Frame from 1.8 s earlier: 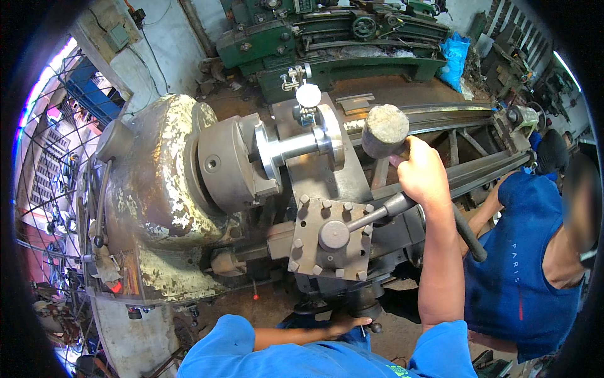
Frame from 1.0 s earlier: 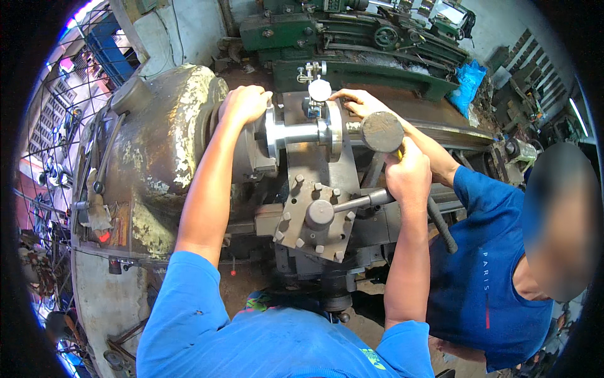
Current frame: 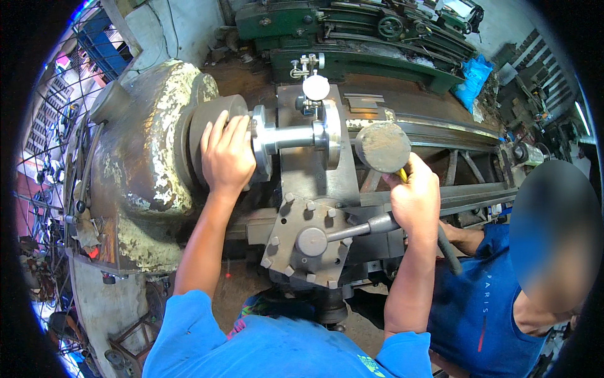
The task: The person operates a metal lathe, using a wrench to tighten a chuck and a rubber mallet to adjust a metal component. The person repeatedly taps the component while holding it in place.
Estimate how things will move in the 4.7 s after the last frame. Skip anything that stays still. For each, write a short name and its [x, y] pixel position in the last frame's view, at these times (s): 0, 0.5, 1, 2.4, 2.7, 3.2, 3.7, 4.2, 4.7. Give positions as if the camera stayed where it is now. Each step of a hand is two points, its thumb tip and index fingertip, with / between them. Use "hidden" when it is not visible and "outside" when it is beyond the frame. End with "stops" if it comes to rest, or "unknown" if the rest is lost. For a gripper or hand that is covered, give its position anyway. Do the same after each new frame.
rubber mallet: [383, 148] [377, 147] [383, 146] [384, 145] [383, 144] [388, 100] [373, 79] [364, 78] [370, 66]
gray lathe chuck: [221, 142] [220, 142] [228, 150] [221, 143] [219, 142] [228, 146] [230, 150] stops
left hand: [246, 135]/[244, 119] [235, 199]/[241, 186] [238, 109]/[234, 93] [241, 135]/[239, 119] [241, 156]/[241, 141] [253, 104]/[250, 98] [250, 106]/[244, 98] [249, 115]/[243, 100] [250, 115]/[245, 101]
right hand: [384, 172]/[392, 161] [382, 174]/[393, 167] [384, 171]/[392, 163] [385, 170]/[392, 164] [384, 171]/[392, 163] [388, 124]/[396, 114] [377, 95]/[382, 104] [371, 95]/[379, 102] [376, 86]/[383, 88]

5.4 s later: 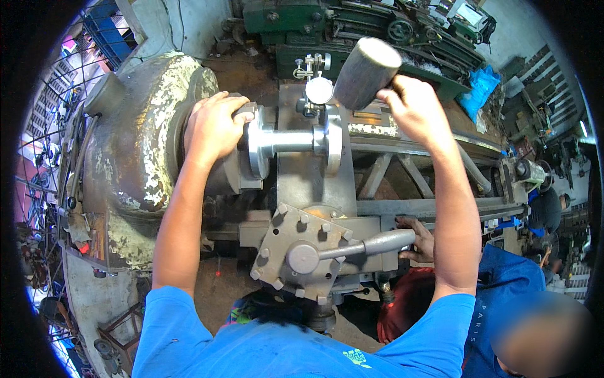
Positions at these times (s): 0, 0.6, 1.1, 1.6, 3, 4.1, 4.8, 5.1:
rubber mallet: [367, 75] [382, 79] [388, 164] [385, 167] [385, 166] [387, 166] [386, 166] [393, 96]
gray lathe chuck: [225, 152] [225, 152] [225, 148] [216, 144] [223, 151] [226, 148] [224, 147] [219, 144]
right hand: [377, 91]/[388, 92] [390, 99]/[396, 99] [389, 193]/[396, 187] [386, 196]/[392, 185] [388, 194]/[391, 192] [390, 194]/[392, 194] [387, 197]/[393, 183] [398, 120]/[407, 124]

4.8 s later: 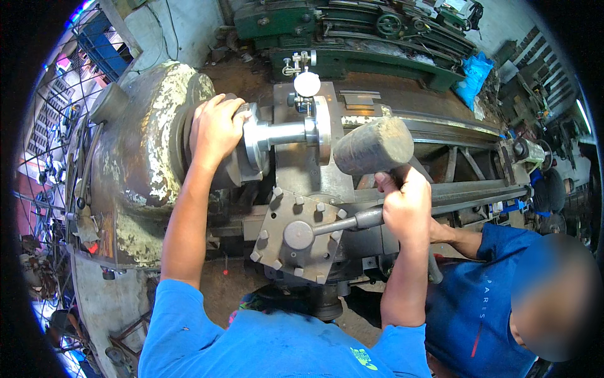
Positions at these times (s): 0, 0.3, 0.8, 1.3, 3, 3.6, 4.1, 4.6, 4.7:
rubber mallet: [374, 146] [375, 82] [344, 76] [364, 76] [354, 57] [351, 61] [346, 67] [353, 54] [353, 53]
left hand: [243, 114]/[239, 102] [241, 120]/[239, 106] [241, 126]/[239, 112] [240, 128]/[239, 113] [245, 145]/[241, 127] stops
right hand: [377, 175]/[383, 163] [383, 104]/[392, 108] [353, 89]/[364, 90] [373, 94]/[383, 97] [359, 80]/[367, 80] [357, 81]/[367, 82] [354, 89]/[363, 92] [361, 74]/[367, 76] [362, 72]/[367, 74]

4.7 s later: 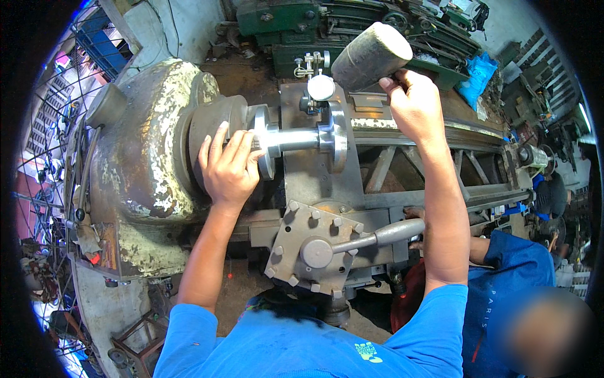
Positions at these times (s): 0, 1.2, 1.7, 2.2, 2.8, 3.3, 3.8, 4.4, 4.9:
rubber mallet: [372, 58] [360, 77] [356, 77] [363, 59] [358, 62] [394, 79] [385, 141] [358, 161] [354, 163]
right hand: [381, 79]/[385, 80] [371, 91]/[381, 90] [371, 88]/[378, 87] [369, 88]/[375, 89] [367, 90]/[376, 90] [408, 112]/[410, 105] [393, 173]/[396, 167] [382, 185]/[382, 180] [379, 187]/[380, 180]

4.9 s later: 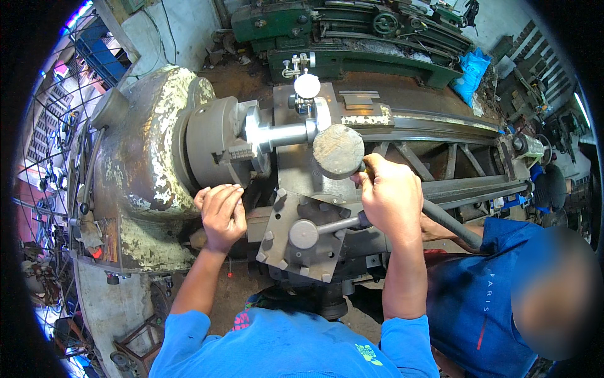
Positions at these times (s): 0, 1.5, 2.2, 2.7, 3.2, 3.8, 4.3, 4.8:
left hand: [237, 199]/[241, 191] [242, 126]/[240, 110] [250, 172]/[244, 153] [244, 187]/[246, 174] [227, 141]/[227, 129] [234, 110]/[228, 98] [242, 93]/[233, 88] [246, 82]/[238, 80]

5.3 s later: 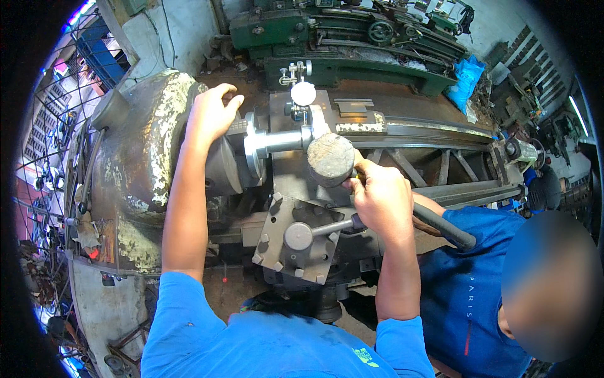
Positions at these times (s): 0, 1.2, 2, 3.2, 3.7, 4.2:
left hand: [239, 98]/[232, 89] [228, 115]/[221, 108] [225, 142]/[218, 128] [239, 102]/[234, 89] [240, 116]/[239, 106] [238, 119]/[237, 108]

